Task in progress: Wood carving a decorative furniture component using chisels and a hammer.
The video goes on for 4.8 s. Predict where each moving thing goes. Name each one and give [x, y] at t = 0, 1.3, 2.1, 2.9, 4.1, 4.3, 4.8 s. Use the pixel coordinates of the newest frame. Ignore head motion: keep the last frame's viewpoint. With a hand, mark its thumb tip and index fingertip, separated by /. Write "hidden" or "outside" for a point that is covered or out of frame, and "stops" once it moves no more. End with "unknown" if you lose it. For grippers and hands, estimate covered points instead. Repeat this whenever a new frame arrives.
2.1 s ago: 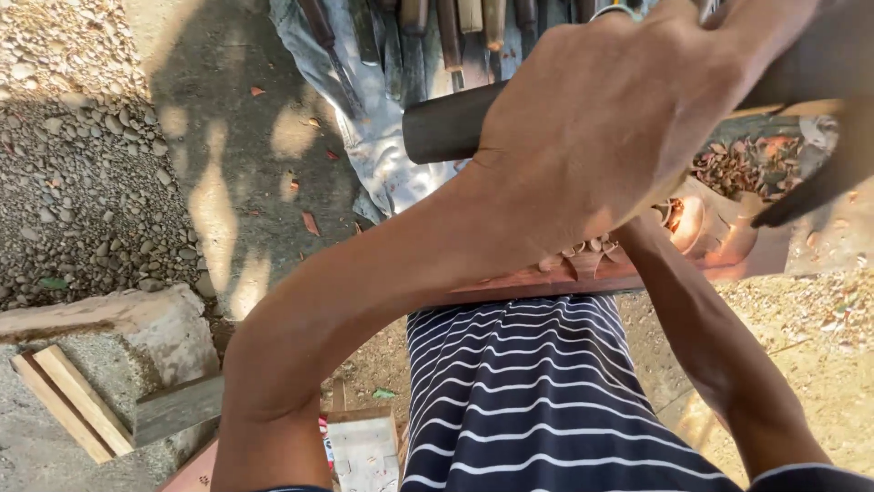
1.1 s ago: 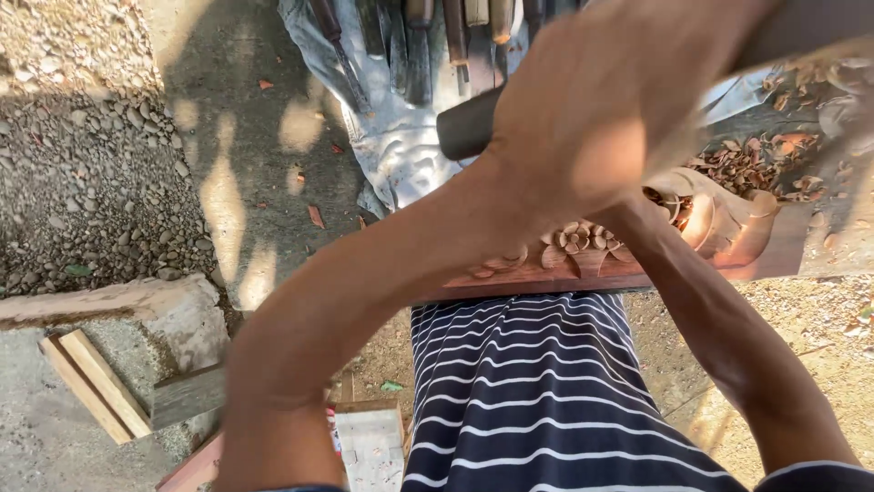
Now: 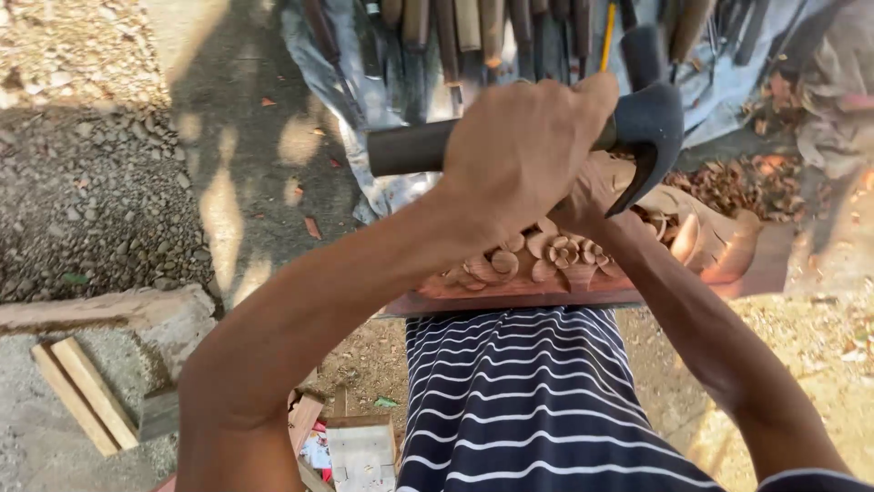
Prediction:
claw hammer with dark handle: [574, 137] [594, 106] [649, 78] [668, 43] [669, 30] [576, 113] [588, 80]
left hand: [597, 89]/[595, 72] [568, 145]/[614, 18] [631, 90]/[618, 80] [686, 59]/[703, 18] [667, 76]/[652, 52] [580, 82]/[571, 73] [569, 78]/outside
right hand: [537, 142]/[543, 164] [554, 181]/[573, 124] [562, 194]/[584, 149] [560, 197]/[584, 155] [553, 157]/[583, 102] [555, 156]/[585, 101] [567, 145]/[573, 123]

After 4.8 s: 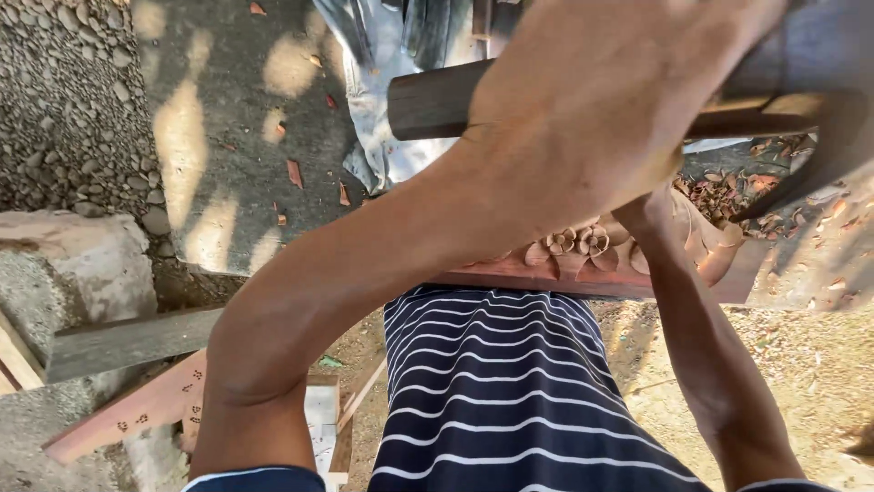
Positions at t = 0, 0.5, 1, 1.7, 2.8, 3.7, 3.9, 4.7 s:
claw hammer with dark handle: [696, 89] [523, 101] [637, 120] [609, 73] [637, 135] [347, 118] [256, 176] [262, 180]
wide chisel with dark brown handle: hidden hidden [592, 154] [633, 153] hidden [790, 181] [795, 220] [596, 167]
left hand: [668, 83]/outside [679, 103]/[721, 69] [728, 121]/[712, 124] [746, 110]/[699, 138] [673, 134]/[650, 143] [359, 145]/[336, 114] [287, 194]/[268, 179] [281, 195]/[270, 192]
right hand: [596, 153]/[602, 131] [587, 150]/[592, 132] [598, 189]/[602, 174] [602, 193]/[606, 181] [608, 190]/[610, 183] [747, 166]/[758, 153] [781, 212]/[771, 205] [606, 182]/[621, 181]

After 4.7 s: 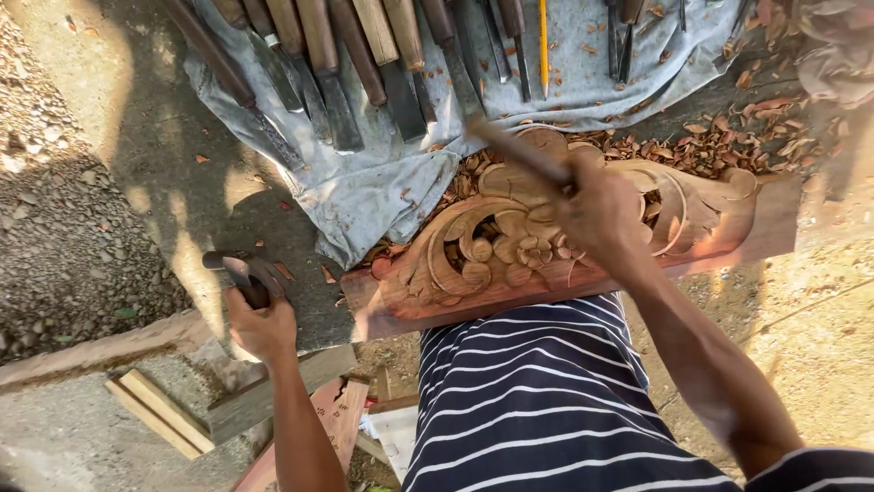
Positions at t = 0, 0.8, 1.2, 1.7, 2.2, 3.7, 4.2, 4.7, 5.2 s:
claw hammer with dark handle: [250, 284] [255, 281] [239, 271] [235, 255] [279, 262] [237, 327] stops
wide chisel with dark brown handle: [539, 168] [825, 138] outside outside hidden outside stops
yellow pencil: [544, 44] [544, 44] [544, 44] [544, 44] [544, 44] [547, 41] [435, 161] [456, 261] [466, 257]
narrow gouge with light brown handle: [630, 21] [630, 21] [630, 21] [630, 21] [630, 21] outside [855, 69] hidden hidden
left hand: [270, 290]/[258, 293] [276, 285]/[254, 287] [263, 281]/[236, 274] [262, 267]/[239, 265] [284, 261]/[256, 256] [576, 68]/[554, 76] [463, 138]/[457, 144] [459, 238]/[465, 233] [463, 232]/[468, 228]
right hand: [548, 185]/[566, 176] [791, 213]/[789, 199] [761, 71]/[776, 28] outside outside outside [831, 80]/[869, 55] [822, 107]/[845, 85] [835, 105]/[838, 90]

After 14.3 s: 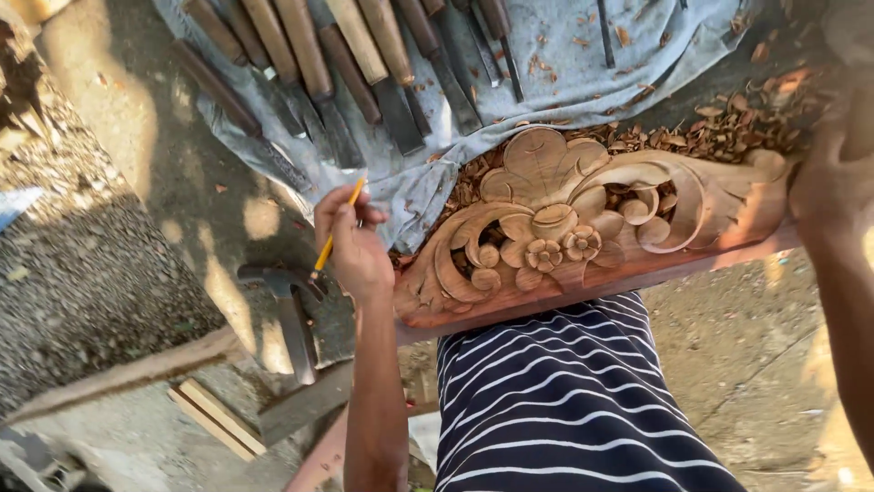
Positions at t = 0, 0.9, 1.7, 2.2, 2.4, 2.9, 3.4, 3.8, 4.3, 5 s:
claw hammer with dark handle: [291, 312] [291, 312] [291, 312] [291, 312] [291, 312] [284, 306] [304, 316] [299, 318] [222, 330] [324, 200]
yellow pencil: [337, 230] outside [503, 42] stops
narrow gouge with light brown handle: [858, 130] [860, 129] [836, 125] [852, 231] [811, 217] [412, 165] [387, 164] [381, 169] [385, 171] [389, 174]
left hand: [344, 208]/[347, 191] [584, 2]/[560, 49] [295, 244]/[316, 226] [133, 335]/[170, 304] [163, 317]/[183, 297] [305, 310]/[282, 301] [320, 311]/[289, 301] [314, 314]/[296, 304] [273, 322]/[236, 305] [333, 222]/[312, 207]
right hand: [830, 134]/[834, 118] [822, 133]/[861, 138] [794, 141]/[830, 134] [817, 230]/[854, 221] [782, 232]/[796, 225] [386, 166]/[381, 156] [357, 183]/[364, 171] [356, 192]/[365, 179] [363, 196]/[369, 182] [375, 197]/[362, 185]

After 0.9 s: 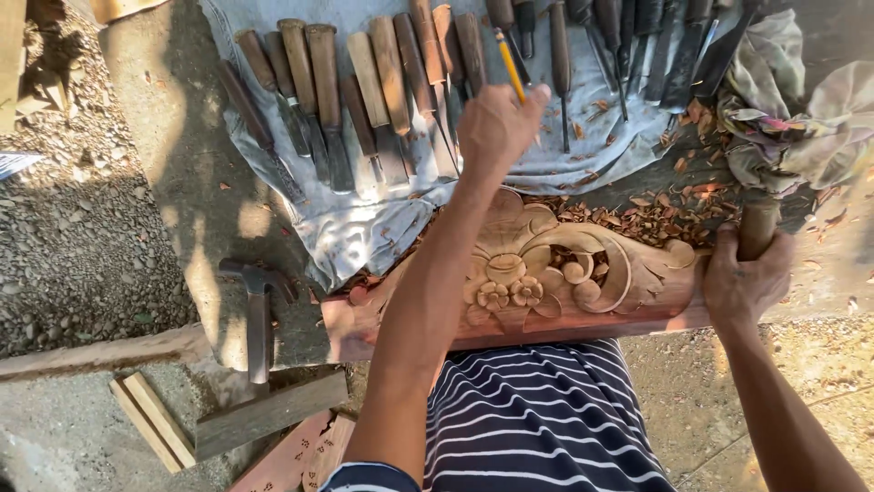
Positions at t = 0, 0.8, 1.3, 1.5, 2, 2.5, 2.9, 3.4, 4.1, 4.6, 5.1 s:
claw hammer with dark handle: [257, 309] [257, 309] [257, 309] [257, 309] [243, 299] [259, 312] [253, 310] [176, 296] [300, 201] [265, 202] [212, 196]
yellow pencil: [513, 74] [481, 107] stops
narrow gouge with light brown handle: [755, 235] [733, 227] [731, 311] [681, 283] [382, 183] [365, 181] [359, 185] [364, 189] [367, 192] [376, 190] [374, 192]
left hand: [547, 91]/[526, 123] [266, 209]/[288, 206] [103, 271]/[142, 257] [128, 275]/[151, 264] [264, 304]/[243, 293] [278, 309]/[250, 295] [271, 310]/[256, 298] [230, 299]/[201, 277] [308, 221]/[292, 205] [294, 221]/[279, 199] [244, 192]/[228, 178]
right hand: [728, 233]/[756, 243] [702, 233]/[729, 233] [705, 305]/[733, 303] [659, 291]/[674, 290] [360, 179]/[359, 171] [336, 192]/[345, 184] [334, 200]/[345, 192] [340, 205]/[348, 195] [350, 209]/[342, 197] [359, 209]/[356, 190] [354, 207]/[351, 188]

